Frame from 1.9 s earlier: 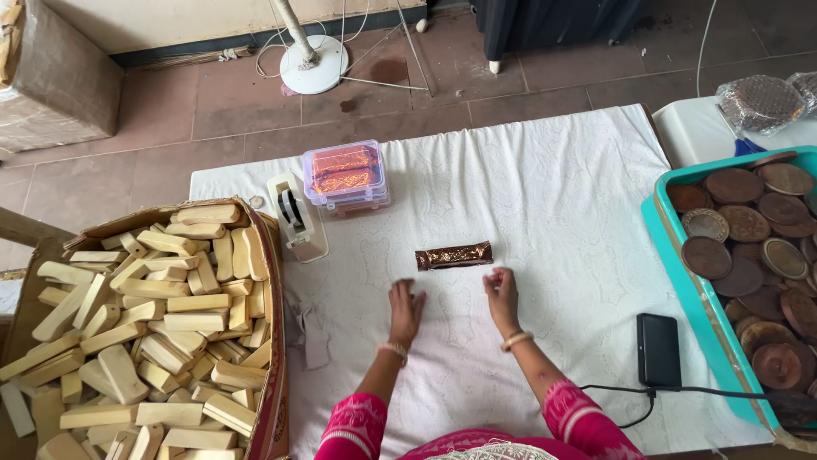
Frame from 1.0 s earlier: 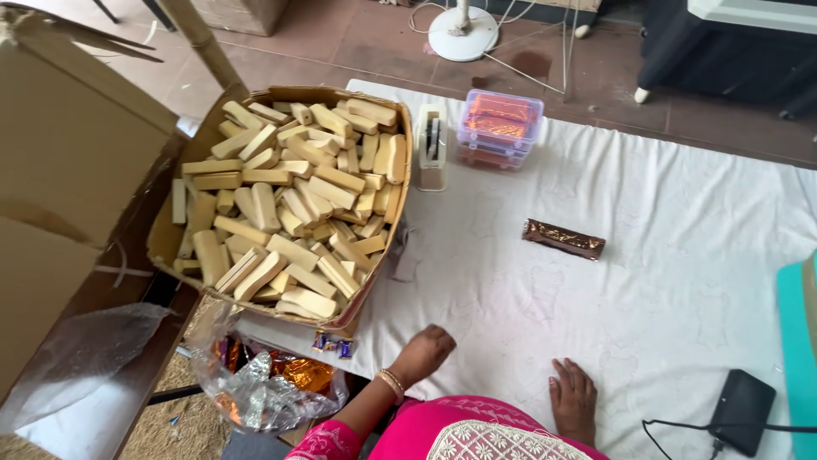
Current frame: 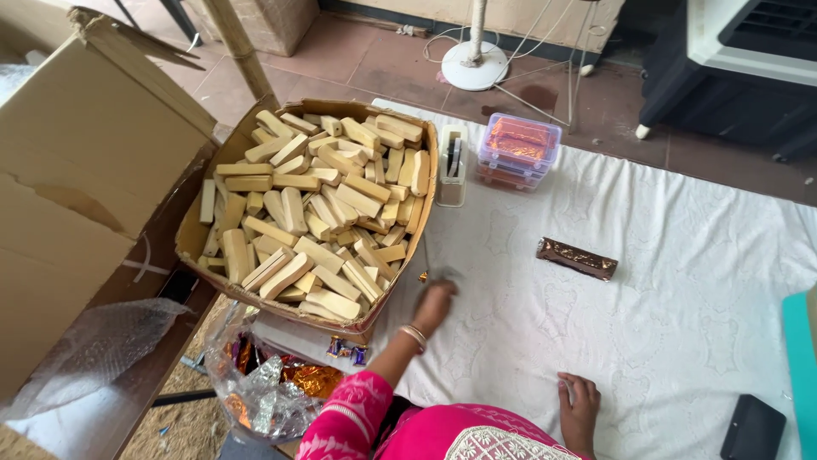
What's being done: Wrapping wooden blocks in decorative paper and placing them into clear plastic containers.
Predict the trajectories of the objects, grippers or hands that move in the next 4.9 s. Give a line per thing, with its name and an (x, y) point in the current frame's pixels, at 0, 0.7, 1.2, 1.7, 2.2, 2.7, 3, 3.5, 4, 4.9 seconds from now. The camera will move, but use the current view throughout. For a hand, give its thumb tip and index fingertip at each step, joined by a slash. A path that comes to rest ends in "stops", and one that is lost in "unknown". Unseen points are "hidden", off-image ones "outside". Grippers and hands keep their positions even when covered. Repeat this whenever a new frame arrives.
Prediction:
small white wiping cloth: (442, 277) (531, 374) (527, 377) (527, 379) (522, 379) (559, 394) (560, 367) (587, 378) (601, 369) (570, 394)
pale wooden block: hidden hidden hidden (347, 240) (361, 262) (473, 350) (526, 358) (565, 387) (565, 362) (554, 320)
left hand: (446, 300)/(457, 294) (384, 260)/(389, 257) (375, 266)/(355, 259) (350, 230)/(340, 227) (367, 273)/(360, 256) (490, 352)/(488, 334) (556, 374)/(561, 356) (610, 378)/(626, 367) (601, 368)/(611, 355) (559, 320)/(559, 304)
right hand: (560, 383)/(560, 373) (548, 374)/(544, 369) (542, 377)/(543, 369) (542, 379)/(543, 374) (538, 382)/(543, 368) (571, 395)/(575, 379) (568, 383)/(578, 348) (593, 388)/(596, 370) (611, 370)/(609, 360) (578, 423)/(575, 398)

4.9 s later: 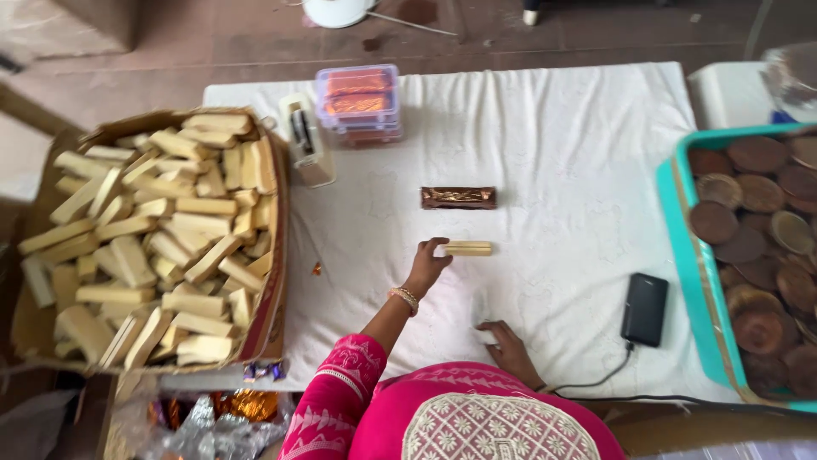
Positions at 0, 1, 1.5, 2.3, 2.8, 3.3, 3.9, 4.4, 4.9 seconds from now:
small white wiping cloth: (481, 319) (476, 320) (478, 319) (461, 300) (487, 329) (511, 289) (482, 286) (507, 302) (510, 305)
pale wooden block: (467, 248) (469, 249) (469, 249) (469, 249) (469, 249) (469, 249) (470, 246) (458, 244) (451, 240)
pale wooden block: hidden (227, 255) (228, 231) (451, 302) (477, 305) (484, 262) (481, 263) (485, 261) (492, 249)
left hand: (450, 257)/(447, 240) (239, 257)/(227, 246) (242, 233)/(240, 221) (460, 309)/(460, 298) (468, 315)/(466, 305) (473, 266)/(472, 259) (454, 255)/(463, 240) (472, 268)/(474, 252) (464, 254)/(476, 248)
right hand: (486, 346)/(477, 326) (482, 351)/(476, 330) (481, 347)/(476, 329) (458, 316)/(459, 287) (507, 309)/(491, 305) (529, 306)/(522, 297) (479, 310)/(480, 295) (508, 309)/(520, 301) (505, 312)/(518, 302)

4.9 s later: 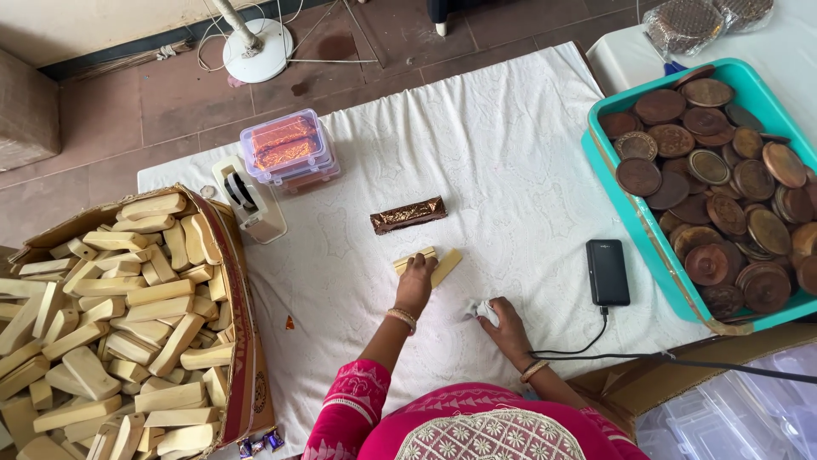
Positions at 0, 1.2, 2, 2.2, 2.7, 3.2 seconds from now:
small white wiping cloth: (481, 310) (474, 313) (480, 304) (461, 311) (483, 315) (482, 313)
pale wooden block: (415, 259) (407, 268) (415, 296) (447, 326) (449, 256) (447, 256)
left hand: (426, 272)/(436, 263) (435, 260)/(437, 252) (413, 311)/(408, 302) (447, 336)/(441, 323) (445, 266)/(442, 255) (448, 269)/(445, 248)
right hand: (479, 318)/(488, 305) (480, 324)/(484, 310) (480, 310)/(490, 300) (461, 311)/(461, 303) (489, 326)/(493, 311) (486, 325)/(493, 310)

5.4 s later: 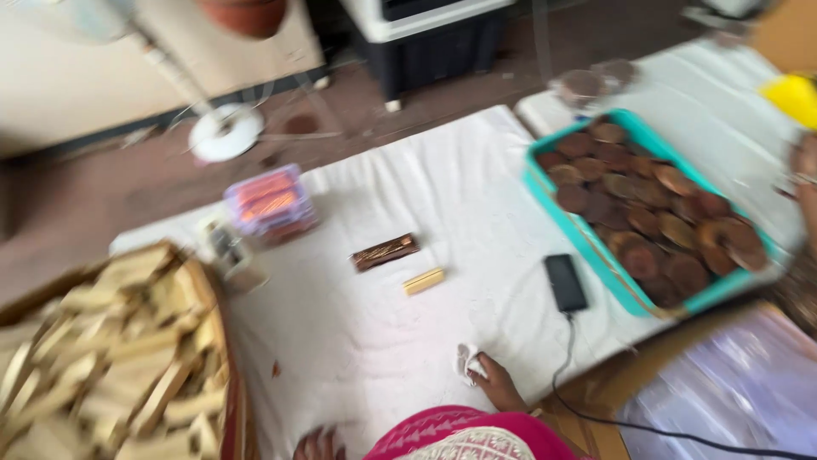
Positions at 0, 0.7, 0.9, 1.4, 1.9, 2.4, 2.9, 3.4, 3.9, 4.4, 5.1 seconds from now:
small white wiping cloth: (468, 363) (285, 412) (210, 397) (222, 397) (215, 394) stops
left hand: (343, 439)/(335, 419) (281, 415)/(287, 399) (236, 402)/(237, 384) (251, 400)/(230, 384) outside outside outside outside outside outside outside
right hand: (467, 372)/(470, 359) (400, 397)/(393, 391) (411, 397)/(404, 393) (412, 385)/(406, 385) (409, 374)/(405, 373) (409, 373)/(406, 373) (408, 372)/(405, 371) (407, 371)/(403, 370) (410, 367)/(407, 365) (416, 358)/(412, 357) (425, 359)/(422, 357)

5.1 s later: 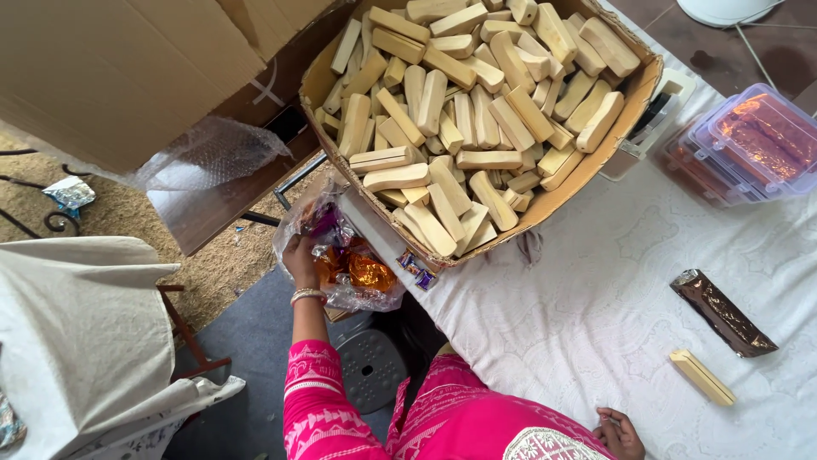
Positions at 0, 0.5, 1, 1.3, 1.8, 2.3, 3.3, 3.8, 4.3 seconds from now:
purple and silver foil sheet: (327, 226) (328, 236) (355, 263) (369, 269) (359, 260) (359, 260) (371, 264) (367, 261) (353, 255)
left hand: (307, 237)/(311, 238) (341, 267)/(338, 270) (380, 296)/(375, 297) (374, 268)/(370, 266) (322, 286)/(306, 268) (342, 282)/(331, 265) (375, 298)/(374, 280) (378, 291)/(372, 284) (324, 277)/(315, 274)

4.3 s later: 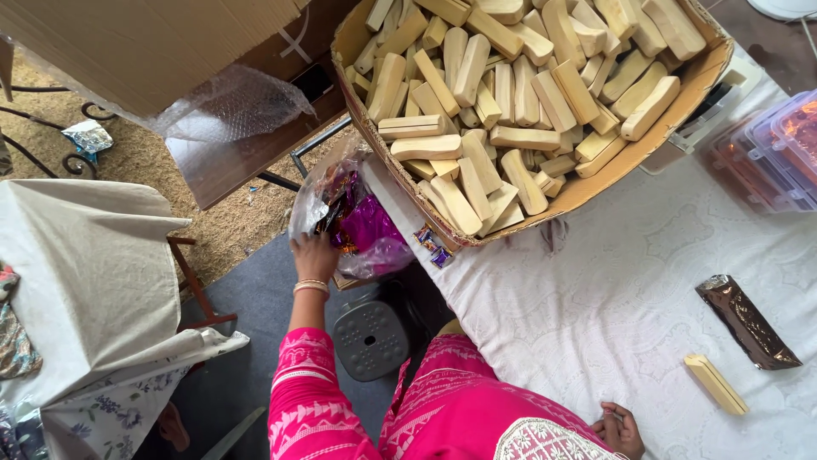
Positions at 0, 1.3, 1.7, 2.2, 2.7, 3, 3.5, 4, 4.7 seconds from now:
purple and silver foil sheet: (368, 227) (368, 227) (363, 224) (474, 283) (595, 347) (611, 357) (587, 356) (560, 345) (377, 209)
left hand: (338, 249)/(329, 245) (344, 238)/(337, 223) (353, 219)/(347, 210) (489, 310)/(499, 310) (591, 394)/(600, 402) (576, 402)/(582, 398) (583, 385)/(587, 370) (551, 356)/(559, 321) (368, 231)/(371, 221)
right hand: (605, 409)/(603, 403) (601, 409)/(599, 404) (605, 413)/(602, 407) (592, 413)/(590, 404) (629, 382)/(639, 371) (614, 391)/(646, 373) (626, 376)/(626, 362) (563, 358)/(580, 335) (562, 365)/(564, 356)

